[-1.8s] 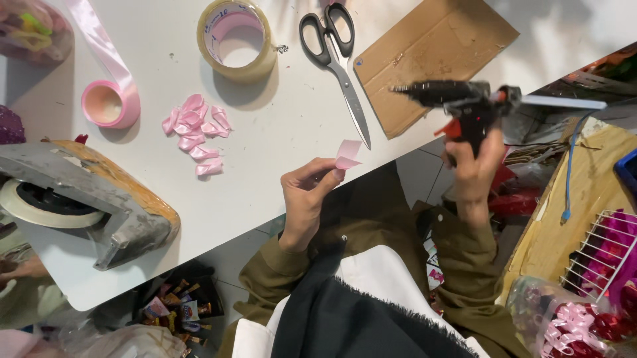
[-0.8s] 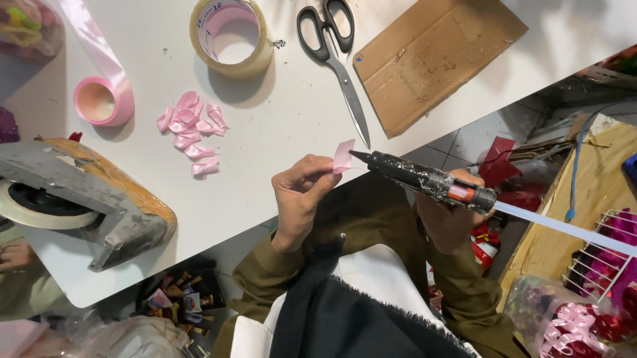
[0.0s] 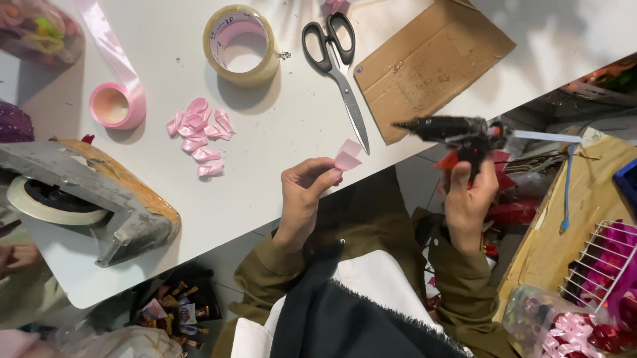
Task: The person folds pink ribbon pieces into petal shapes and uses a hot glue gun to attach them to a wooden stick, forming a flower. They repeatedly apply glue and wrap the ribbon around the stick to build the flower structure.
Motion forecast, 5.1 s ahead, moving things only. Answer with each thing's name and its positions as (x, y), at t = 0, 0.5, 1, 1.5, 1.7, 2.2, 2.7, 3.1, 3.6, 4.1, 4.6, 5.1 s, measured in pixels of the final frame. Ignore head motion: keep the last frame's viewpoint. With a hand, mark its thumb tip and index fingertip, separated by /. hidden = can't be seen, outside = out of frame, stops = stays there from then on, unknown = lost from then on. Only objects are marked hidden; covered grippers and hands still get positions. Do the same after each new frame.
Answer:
black hot glue gun: (466, 136) (434, 74) (427, 74) stops
pink ribbon petal piece: (347, 156) (349, 157) (357, 159) (363, 166) (363, 167) (366, 167) (363, 169) (354, 169) (358, 172) (367, 170) (363, 171) (340, 153)
left hand: (339, 173)/(339, 163) (341, 174)/(341, 165) (347, 171)/(348, 165) (352, 176)/(354, 170) (352, 176)/(353, 170) (353, 178)/(354, 173) (353, 180)/(353, 174) (346, 178)/(346, 171) (348, 180)/(348, 173) (339, 166)/(348, 166) (351, 175)/(353, 167) (333, 158)/(332, 157)
right hand: (466, 155)/(452, 156) (439, 86)/(455, 98) (386, 159)/(385, 129) (347, 167)/(339, 159) (347, 165)/(339, 159) (356, 164)/(345, 158) (358, 163)/(350, 159) (351, 170)/(349, 169) (403, 169)/(367, 141) (373, 171)/(372, 168) (367, 171)/(368, 169) (436, 107)/(462, 96)

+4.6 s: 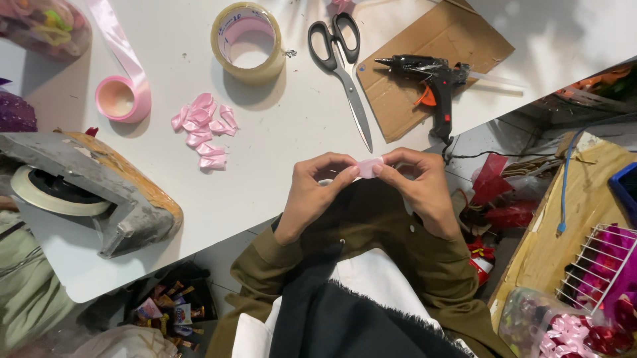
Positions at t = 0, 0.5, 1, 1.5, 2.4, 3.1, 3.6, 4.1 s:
black hot glue gun: (434, 74) (434, 74) (437, 76) (435, 155) (411, 167) (435, 74) stops
pink ribbon petal piece: (369, 167) (346, 149) (343, 146) (342, 144) (343, 150) (341, 144) (366, 152) (370, 166)
left hand: (358, 170)/(359, 163) (339, 154)/(338, 153) (335, 151)/(332, 146) (333, 151)/(329, 146) (333, 157)/(330, 151) (333, 155)/(331, 152) (358, 164)/(355, 164) (360, 169)/(362, 164)
right hand: (373, 167)/(373, 165) (441, 105)/(466, 95) (437, 114)/(443, 101) (416, 158)/(445, 160) (414, 171)/(426, 176) (441, 85)/(453, 88) (366, 160)/(374, 150) (368, 167)/(373, 164)

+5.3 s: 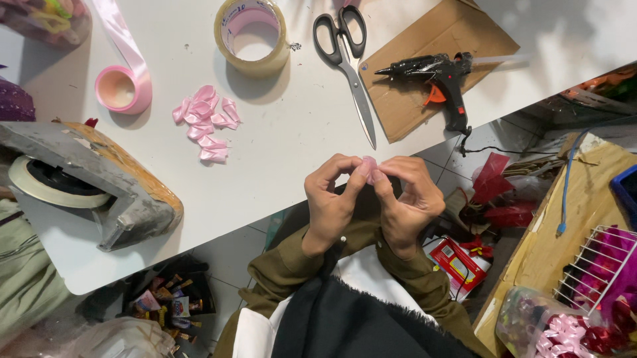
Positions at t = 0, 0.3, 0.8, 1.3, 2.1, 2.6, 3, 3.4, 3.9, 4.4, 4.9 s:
pink ribbon petal piece: (368, 169) (364, 168) (366, 168) (359, 171) (372, 176) (375, 174) (372, 171) (365, 163) (337, 170) (283, 133) (238, 124)
left hand: (367, 165)/(370, 168) (364, 166)/(363, 168) (364, 170)/(366, 168) (361, 167)/(362, 169) (374, 176)/(371, 178) (376, 180)/(369, 184) (370, 171)/(371, 174) (364, 168)/(360, 171) (343, 172)/(342, 172) (254, 157)/(242, 139) (246, 151)/(237, 128)
right hand: (370, 166)/(379, 167) (366, 167)/(371, 171) (371, 170)/(370, 169) (380, 186)/(364, 171) (377, 165)/(373, 175) (396, 157)/(372, 159) (368, 164)/(374, 173) (381, 144)/(380, 118) (347, 176)/(338, 164) (289, 142)/(294, 132) (247, 136)/(250, 129)

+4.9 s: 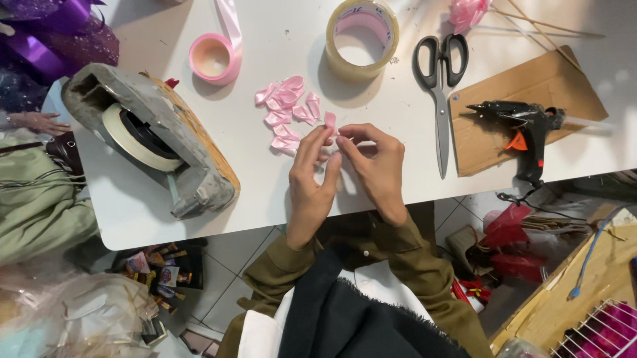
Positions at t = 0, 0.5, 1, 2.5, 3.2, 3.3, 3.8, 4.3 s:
pink ribbon petal piece: (330, 123) (370, 92) (339, 104) (346, 117) stops
pink ribbon petal piece: hidden hidden hidden (448, 219) (461, 196) (461, 195) (454, 190) (459, 188)
left hand: (337, 153)/(331, 127) (353, 156)/(359, 138) (377, 152)/(358, 108) (449, 221)/(445, 219) (456, 205)/(453, 199) (456, 203)/(455, 197) (449, 192)/(448, 185) (457, 199)/(457, 192)
right hand: (335, 137)/(339, 130) (381, 28)/outside (389, 21)/(387, 4) (450, 232)/(452, 228) (457, 195)/(461, 195) (454, 194)/(460, 194) (442, 196)/(449, 189) (449, 195)/(455, 194)

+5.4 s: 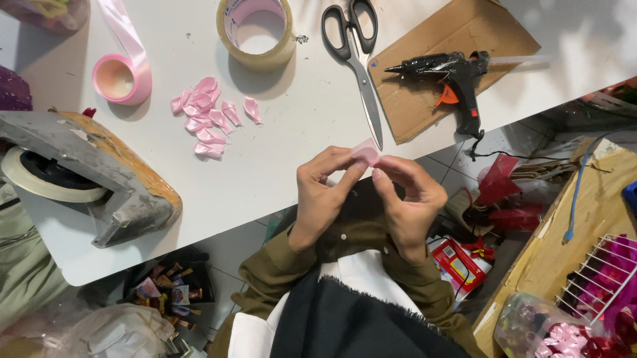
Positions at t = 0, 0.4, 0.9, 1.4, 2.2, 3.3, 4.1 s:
black hot glue gun: (454, 70) (454, 70) (454, 70) (454, 70) (464, 71) (433, 189) (431, 193)
pink ribbon petal piece: (366, 153) (378, 165) (392, 157) (381, 154) (356, 150) stops
left hand: (367, 165)/(366, 146) (374, 178)/(371, 143) (387, 172)/(383, 160) (370, 158)/(372, 157) (346, 154)/(349, 152) (337, 162)/(342, 161) (339, 155)/(342, 153)
right hand: (373, 167)/(378, 158) (377, 175)/(393, 155) (385, 161)/(410, 150) (420, 144)/(432, 130) (468, 124)/(471, 91) (443, 194)/(453, 181) (429, 170)/(459, 182)

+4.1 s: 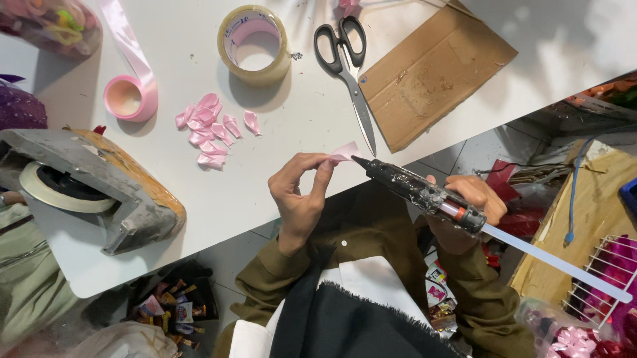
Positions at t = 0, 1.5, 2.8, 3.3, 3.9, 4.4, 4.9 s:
black hot glue gun: (423, 195) (443, 79) stops
pink ribbon petal piece: (343, 153) (365, 168) (368, 169) (361, 170) (374, 179) (359, 164) (369, 165)
left hand: (331, 159)/(334, 157) (351, 178)/(351, 177) (352, 173)/(354, 173) (352, 175)/(353, 173) (354, 175)/(361, 167) (352, 166)/(355, 165) (362, 169)/(358, 154)
right hand: (421, 174)/(450, 184) (347, 171)/(342, 168) (354, 170)/(353, 173) (364, 168)/(366, 165) (383, 178)/(385, 181) (418, 151)/(413, 135) (375, 165)/(401, 136)

